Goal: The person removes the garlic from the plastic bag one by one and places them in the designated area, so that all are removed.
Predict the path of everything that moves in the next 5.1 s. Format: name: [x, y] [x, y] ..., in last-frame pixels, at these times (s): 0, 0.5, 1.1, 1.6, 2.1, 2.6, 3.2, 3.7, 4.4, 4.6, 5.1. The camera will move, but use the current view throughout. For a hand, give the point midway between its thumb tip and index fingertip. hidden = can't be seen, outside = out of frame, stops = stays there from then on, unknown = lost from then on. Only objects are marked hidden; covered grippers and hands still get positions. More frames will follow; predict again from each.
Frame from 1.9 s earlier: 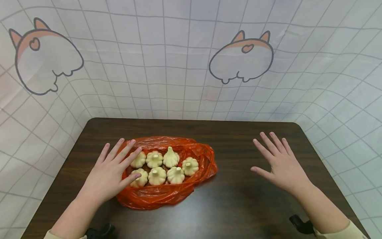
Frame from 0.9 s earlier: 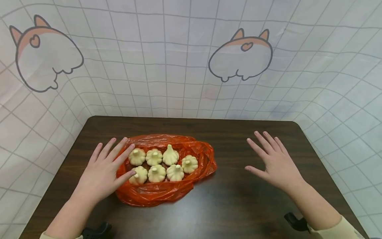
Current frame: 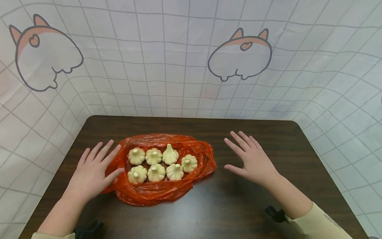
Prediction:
garlic bulb: [189, 163] [189, 163] [189, 163] [189, 163] [189, 163] [188, 164] [188, 162] [191, 157] [221, 140] [226, 139] [226, 142]
right hand: [223, 152] [208, 154] [195, 157] [188, 159] [186, 159] [186, 161] [187, 157] [191, 150] [222, 134] [227, 132] [227, 136]

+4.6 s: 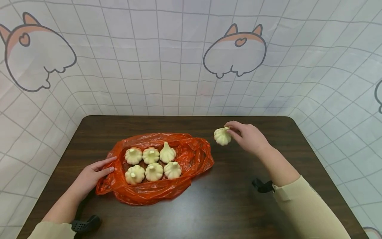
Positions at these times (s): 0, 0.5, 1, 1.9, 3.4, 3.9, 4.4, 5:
garlic bulb: [173, 170] [173, 170] [173, 170] [173, 170] [173, 170] [173, 170] [173, 170] [182, 155]
right hand: [224, 130] [224, 133] [222, 135] [224, 135] [182, 155] [175, 163] [174, 163] [184, 149]

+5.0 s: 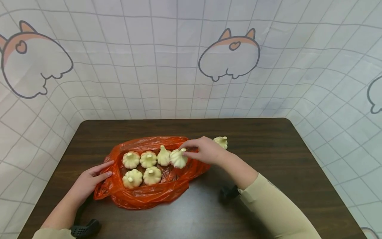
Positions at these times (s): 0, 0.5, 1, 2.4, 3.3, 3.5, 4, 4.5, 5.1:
garlic bulb: [178, 158] [211, 138] [240, 139] [235, 141] stops
right hand: [181, 152] [214, 134] [242, 134] [235, 137] [237, 132] [234, 131] [219, 131] [197, 136] [178, 143]

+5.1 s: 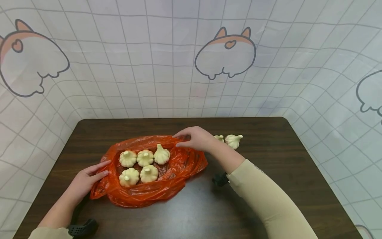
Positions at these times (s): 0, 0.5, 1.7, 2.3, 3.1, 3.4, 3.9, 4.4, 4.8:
garlic bulb: [162, 155] [162, 155] [162, 155] [165, 146] [220, 132] [248, 131] [257, 135] [249, 140] [248, 140]
right hand: [175, 141] [163, 145] [161, 145] [167, 137] [223, 125] [251, 124] [260, 129] [250, 134] [248, 134]

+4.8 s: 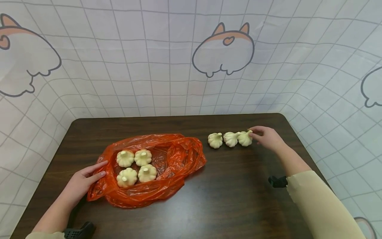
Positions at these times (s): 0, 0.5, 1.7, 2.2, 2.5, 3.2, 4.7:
garlic bulb: [147, 173] [147, 173] [147, 173] [147, 173] [147, 173] [147, 173] [153, 166]
right hand: [246, 132] [247, 133] [243, 124] [211, 130] [186, 141] [151, 164] [154, 159]

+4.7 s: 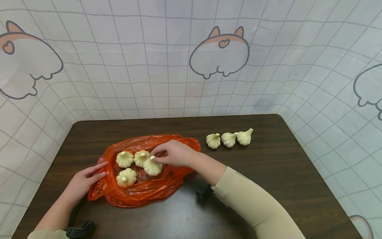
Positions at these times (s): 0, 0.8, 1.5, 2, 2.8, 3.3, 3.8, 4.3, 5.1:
garlic bulb: [152, 166] [199, 146] [219, 150] [217, 157] stops
right hand: [153, 158] [202, 139] [222, 143] [219, 151] [219, 152] [220, 148] [206, 143] [188, 142] [153, 152]

